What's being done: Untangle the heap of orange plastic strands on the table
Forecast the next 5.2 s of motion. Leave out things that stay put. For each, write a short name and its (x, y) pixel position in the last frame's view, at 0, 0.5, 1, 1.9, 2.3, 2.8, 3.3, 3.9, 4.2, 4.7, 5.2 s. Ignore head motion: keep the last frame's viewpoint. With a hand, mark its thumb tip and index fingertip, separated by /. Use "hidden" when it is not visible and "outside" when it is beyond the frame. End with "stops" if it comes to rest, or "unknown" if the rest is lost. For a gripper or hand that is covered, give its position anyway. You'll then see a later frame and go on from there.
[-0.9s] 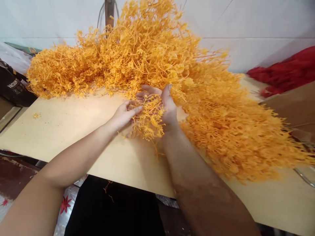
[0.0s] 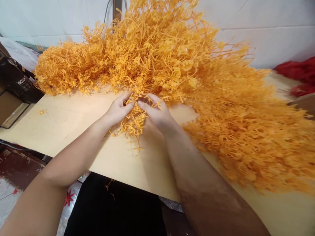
small tangled clump of orange plastic strands: (134, 119) (138, 120) (138, 123) (128, 124) (131, 117) (133, 124) (129, 115) (135, 124) (133, 125) (130, 128) (132, 135)
left hand: (139, 102)/(138, 92) (138, 100)/(135, 91) (147, 107)/(142, 111) (114, 91)/(116, 97) (123, 109)/(129, 104) (139, 115)/(139, 107) (127, 98)/(121, 100) (143, 106)/(137, 109) (133, 93)/(128, 100) (129, 94)/(129, 101) (113, 92)/(113, 98)
right hand: (136, 102)/(137, 100) (144, 105)/(146, 101) (142, 99)/(145, 99) (128, 106)/(127, 113) (145, 96)/(140, 103) (144, 97)/(138, 105) (137, 98)/(136, 100) (135, 102)/(136, 103) (135, 107)/(133, 107) (130, 110)/(129, 108) (130, 115)/(130, 115)

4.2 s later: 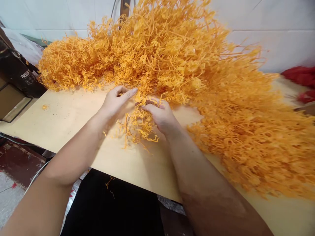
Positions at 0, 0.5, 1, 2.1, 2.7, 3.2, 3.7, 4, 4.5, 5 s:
small tangled clump of orange plastic strands: (136, 123) (133, 126) (136, 134) (146, 130) (141, 129) (143, 119) (139, 123) (135, 120) (135, 122) (139, 125)
left hand: (139, 91)/(133, 98) (134, 92)/(134, 99) (117, 89)/(117, 95) (143, 106)/(142, 101) (135, 98)/(132, 99) (129, 106)/(132, 101) (147, 107)/(139, 113) (131, 94)/(131, 100) (128, 92)/(128, 98) (138, 99)/(132, 105)
right hand: (139, 106)/(137, 106) (135, 108)/(133, 106) (134, 113)/(134, 113) (138, 102)/(139, 113) (133, 105)/(138, 110) (147, 93)/(147, 107) (143, 95)/(141, 106) (138, 96)/(136, 107) (132, 100)/(131, 108) (140, 103)/(137, 107)

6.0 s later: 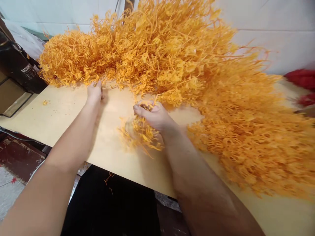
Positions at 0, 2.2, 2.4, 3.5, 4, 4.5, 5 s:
small tangled clump of orange plastic strands: (141, 132) (140, 104) (140, 102) (145, 109) (143, 109) (138, 112) (138, 113)
right hand: (134, 108)/(141, 114) (154, 90)/(141, 93) unknown

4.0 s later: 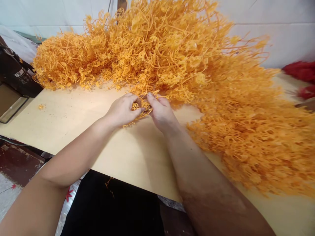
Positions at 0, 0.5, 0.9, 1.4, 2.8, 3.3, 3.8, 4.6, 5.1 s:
small tangled clump of orange plastic strands: (139, 109) (135, 112) (135, 114) (135, 118) (131, 112) (130, 119) (127, 118) (132, 116) (133, 116)
left hand: (141, 109)/(139, 109) (135, 101)/(134, 103) (139, 97)/(139, 102) (140, 100)/(138, 105) unknown
right hand: (146, 92)/(144, 100) (149, 89)/(146, 101) (143, 93)/(138, 98) (143, 92)/(137, 98) (145, 88)/(134, 96) (142, 92)/(133, 100) (130, 94)/(127, 104) (138, 94)/(139, 105) (138, 94)/(135, 103)

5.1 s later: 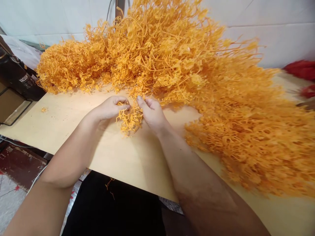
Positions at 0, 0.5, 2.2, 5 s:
small tangled clump of orange plastic strands: (131, 118) (125, 120) hidden (134, 111)
left hand: (131, 109)/(130, 111) (94, 87)/(93, 87) (200, 100)/(198, 102) (136, 109)/(136, 111)
right hand: (135, 96)/(133, 105) (126, 109)/(127, 108) (154, 87)/(147, 94) (129, 98)/(136, 93)

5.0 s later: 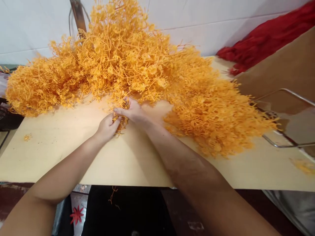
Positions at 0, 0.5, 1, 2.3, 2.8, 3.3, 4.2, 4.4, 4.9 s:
small tangled clump of orange plastic strands: (120, 119) (124, 118) (127, 115) (124, 124) (127, 117) (128, 114) (127, 118) (128, 119) (123, 114)
left hand: (121, 117)/(122, 117) (122, 113)/(121, 119) (121, 117)/(121, 119) (130, 121)/(128, 131) (132, 124)/(133, 133) (102, 102)/(99, 115) (124, 115)/(117, 125) (126, 118)/(117, 132) (119, 121)/(118, 126)
right hand: (113, 110)/(117, 103) (124, 102)/(124, 98) (131, 97)/(133, 93) (124, 104)/(126, 102) (126, 104)/(128, 100) (126, 100)/(128, 96) (129, 101)/(134, 102) (126, 101)/(130, 102) (127, 101)/(131, 94)

